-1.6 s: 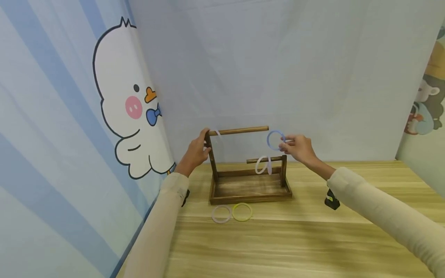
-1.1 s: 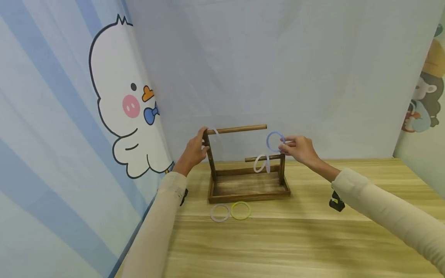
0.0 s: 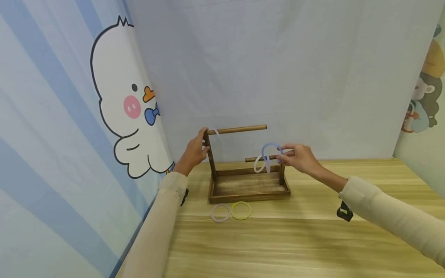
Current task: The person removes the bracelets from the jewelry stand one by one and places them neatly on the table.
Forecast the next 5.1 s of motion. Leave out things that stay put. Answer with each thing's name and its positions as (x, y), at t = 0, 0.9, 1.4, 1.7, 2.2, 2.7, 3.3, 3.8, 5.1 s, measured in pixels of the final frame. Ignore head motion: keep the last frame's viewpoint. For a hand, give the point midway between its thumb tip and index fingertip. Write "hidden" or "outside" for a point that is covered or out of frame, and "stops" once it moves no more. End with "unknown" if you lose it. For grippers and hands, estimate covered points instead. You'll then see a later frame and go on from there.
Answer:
blue bracelet: (272, 154) (269, 175) (268, 184) (268, 189) (267, 198) (264, 204) (260, 207) stops
right hand: (272, 154) (270, 172) (268, 181) (267, 184) (265, 189) (262, 194) stops

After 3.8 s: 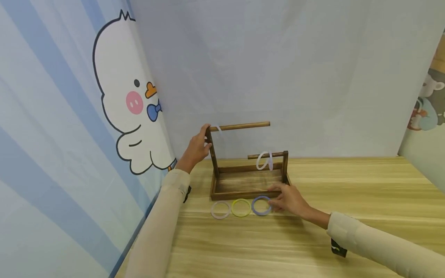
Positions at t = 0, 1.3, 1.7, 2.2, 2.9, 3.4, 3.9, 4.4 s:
right hand: (263, 193) (263, 193) (262, 187) (254, 180) (242, 170) (240, 161) (235, 156) (230, 151)

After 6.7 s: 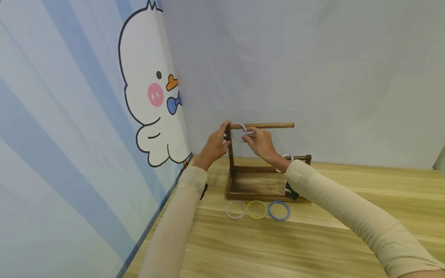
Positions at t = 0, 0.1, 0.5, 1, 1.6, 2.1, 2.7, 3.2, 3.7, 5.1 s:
pale lavender bracelet: (238, 134) (239, 134) (245, 134) (253, 133) (264, 134) (271, 134) (280, 134) (286, 135) (294, 134) (309, 151)
right hand: (239, 134) (240, 134) (245, 134) (252, 135) (263, 134) (269, 134) (279, 134) (285, 134) (293, 134) (313, 150)

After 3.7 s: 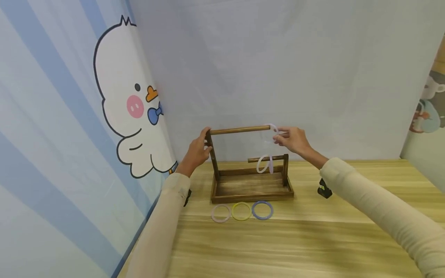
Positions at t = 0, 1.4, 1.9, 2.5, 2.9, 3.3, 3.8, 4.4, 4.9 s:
pale lavender bracelet: (271, 134) (286, 149) (285, 165) (284, 188) (283, 195) (284, 203) (283, 207) stops
right hand: (269, 134) (288, 147) (288, 161) (285, 181) (284, 189) (284, 195) stops

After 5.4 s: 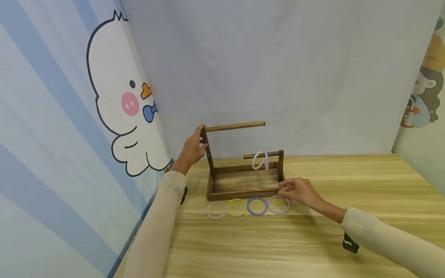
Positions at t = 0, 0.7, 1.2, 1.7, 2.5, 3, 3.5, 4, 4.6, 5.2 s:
white bracelet: (259, 160) (259, 160) (259, 160) (258, 161) (257, 161) (253, 159) (247, 160) (241, 163) (240, 169) (237, 179)
right hand: (273, 187) (257, 173) (251, 168) (246, 165) (245, 165) (244, 165) (244, 164) (243, 165) (243, 169) (240, 178)

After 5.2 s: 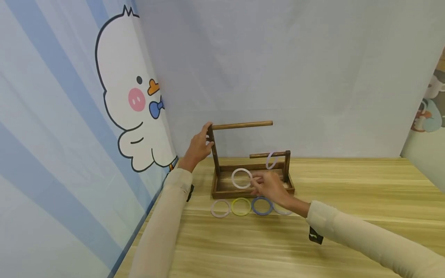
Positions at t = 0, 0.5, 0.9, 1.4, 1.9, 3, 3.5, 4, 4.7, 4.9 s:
white bracelet: (242, 178) (239, 188) (237, 197) (235, 209) (233, 217) (230, 225) stops
right hand: (245, 177) (242, 185) (241, 194) (239, 202) (238, 210) (235, 212) (236, 212) (240, 205) (251, 193) (254, 188)

